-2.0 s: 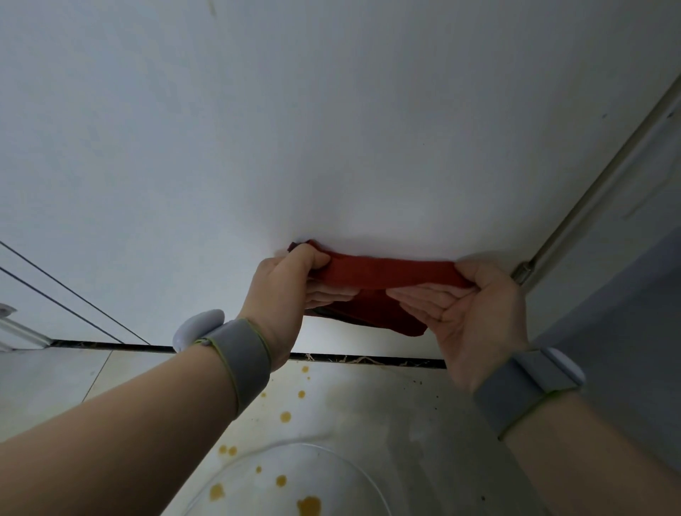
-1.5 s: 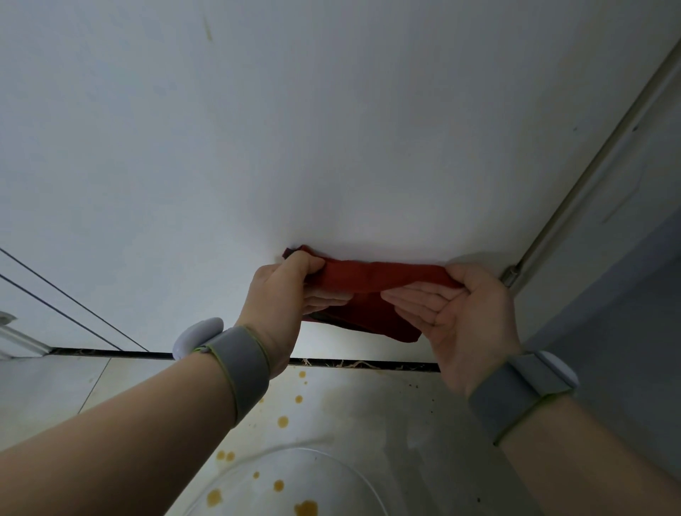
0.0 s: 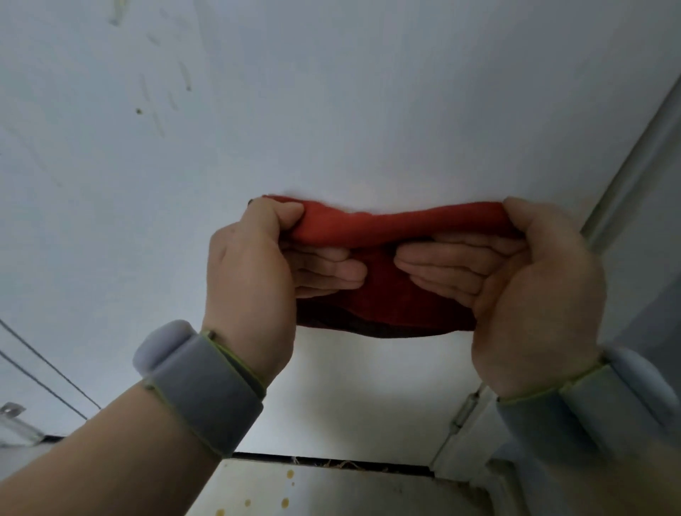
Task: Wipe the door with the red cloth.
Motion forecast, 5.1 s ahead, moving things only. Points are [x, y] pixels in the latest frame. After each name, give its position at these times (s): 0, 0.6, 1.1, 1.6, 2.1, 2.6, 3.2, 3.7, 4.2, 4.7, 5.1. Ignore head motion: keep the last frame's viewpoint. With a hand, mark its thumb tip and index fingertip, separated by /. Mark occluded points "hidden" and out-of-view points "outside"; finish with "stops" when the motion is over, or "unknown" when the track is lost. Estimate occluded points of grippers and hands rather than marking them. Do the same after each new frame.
red cloth: [381, 264] [380, 283] [388, 182] [388, 189] [386, 202] [388, 197] [388, 184] [384, 220] [422, 2] hidden hidden
left hand: [296, 213]/[350, 245] [305, 235]/[359, 265] [288, 102]/[351, 159] [275, 124]/[351, 162] [280, 138]/[353, 181] [289, 122]/[347, 176] [279, 112]/[358, 160] [287, 158]/[365, 179] outside unknown
right hand: [494, 205]/[423, 238] [473, 228]/[408, 255] [542, 88]/[441, 138] [529, 113]/[434, 158] [522, 132]/[429, 169] [529, 108]/[432, 156] [527, 102]/[433, 145] [507, 159]/[426, 192] outside unknown

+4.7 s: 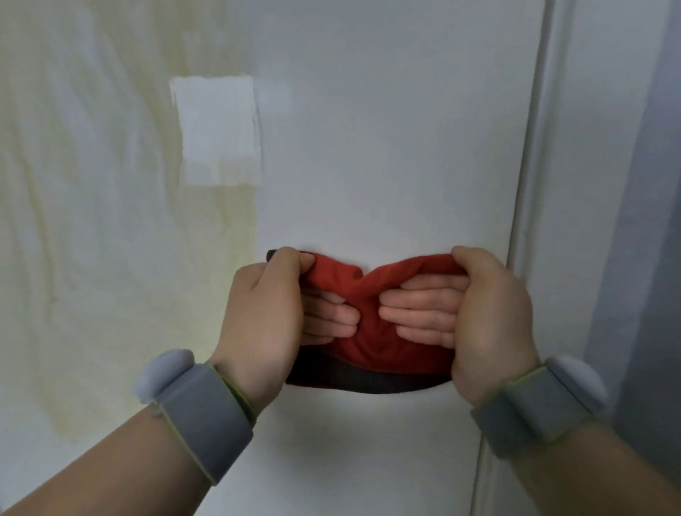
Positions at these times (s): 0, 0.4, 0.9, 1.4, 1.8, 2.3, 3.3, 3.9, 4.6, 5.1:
red cloth: [369, 323] [370, 344] [372, 286] [373, 175] [374, 207] [377, 54] outside outside outside outside
left hand: [308, 258]/[354, 292] [310, 286]/[357, 324] [309, 228]/[347, 270] [301, 97]/[356, 135] [308, 134]/[351, 183] outside/[345, 16] outside outside outside outside
right hand: [438, 248]/[392, 291] [440, 276]/[393, 314] [446, 209]/[401, 251] [445, 86]/[403, 131] [454, 124]/[405, 170] outside outside outside outside outside

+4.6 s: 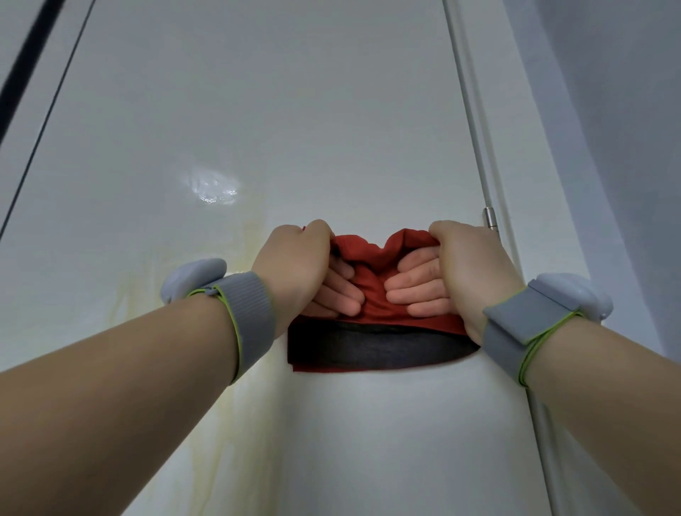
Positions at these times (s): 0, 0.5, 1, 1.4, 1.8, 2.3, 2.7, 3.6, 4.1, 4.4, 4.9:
red cloth: [375, 304] [375, 336] [375, 375] [366, 296] [360, 217] [363, 243] [367, 298] outside outside outside outside
left hand: [326, 242]/[351, 278] [329, 271]/[353, 310] [328, 303]/[356, 347] [331, 237]/[350, 277] [298, 175]/[331, 204] [301, 198]/[332, 225] [309, 243]/[337, 276] [334, 439]/[364, 492] outside outside outside
right hand: [422, 236]/[394, 275] [418, 265]/[390, 305] [404, 332]/[381, 366] unknown

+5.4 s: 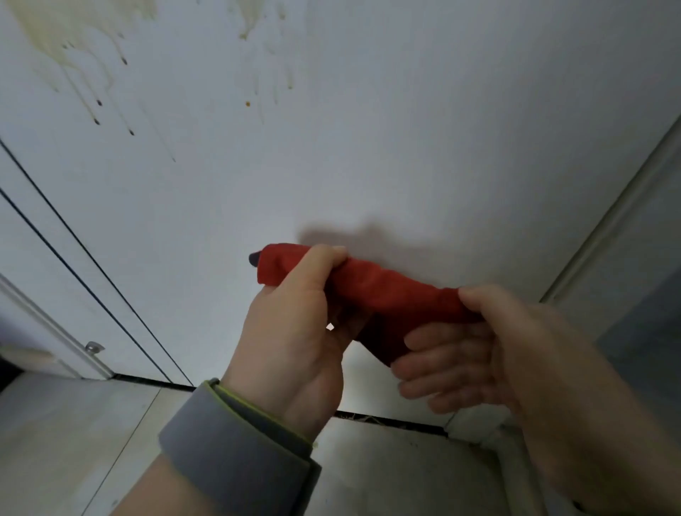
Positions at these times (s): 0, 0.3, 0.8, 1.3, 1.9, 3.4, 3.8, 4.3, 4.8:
red cloth: [378, 298] [363, 290] [408, 310] [425, 296] [352, 302] [306, 109] [307, 121] [307, 65] [307, 122]
left hand: [340, 247]/[351, 257] [367, 259]/[359, 275] [388, 342]/[405, 317] [356, 358]/[378, 327] [274, 293]/[268, 325] [204, 42]/[257, 102] [209, 62]/[262, 115] [201, 2]/[268, 61] [218, 80]/[269, 132]
right hand: [443, 300]/[407, 368] [426, 295]/[453, 333] [408, 286]/[365, 315] [468, 278]/[413, 291] [400, 281]/[384, 296] [411, 50]/[366, 77] [415, 52]/[368, 71] [433, 14]/[374, 20] [398, 73]/[361, 60]

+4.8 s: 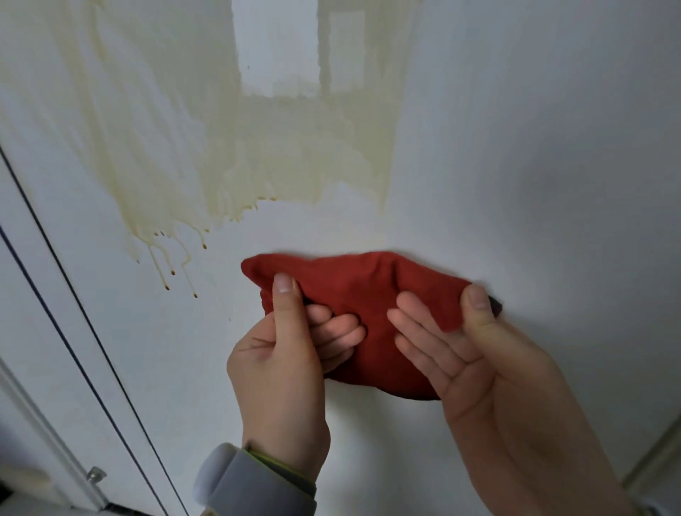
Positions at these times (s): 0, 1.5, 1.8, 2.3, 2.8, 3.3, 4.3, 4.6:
red cloth: [375, 321] outside outside outside outside hidden hidden hidden
left hand: [288, 270]/[330, 313] outside outside outside outside unknown
right hand: [467, 291]/[437, 290] outside outside unknown

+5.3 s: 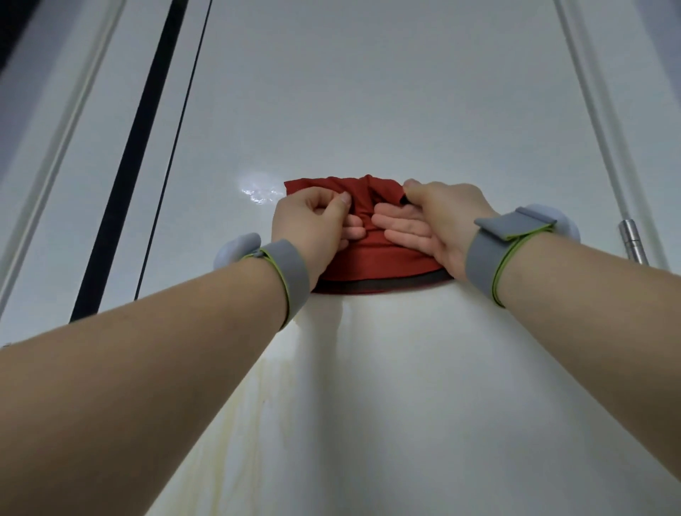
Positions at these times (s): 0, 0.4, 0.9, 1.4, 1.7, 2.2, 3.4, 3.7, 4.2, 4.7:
red cloth: [368, 234] [374, 281] [374, 260] [361, 193] [358, 206] [354, 227] [347, 427] outside outside outside
left hand: [343, 194]/[349, 204] [363, 242]/[357, 240] [360, 263]/[347, 225] [352, 194]/[345, 157] [349, 206]/[340, 170] [345, 228]/[337, 187] [334, 435]/[326, 370] outside/[334, 453] outside outside
right hand: [400, 191]/[399, 199] [407, 231]/[403, 246] [408, 207]/[398, 215] [400, 155]/[390, 158] [394, 161]/[390, 167] [392, 179]/[388, 185] [398, 377]/[390, 403] [424, 480]/outside outside outside

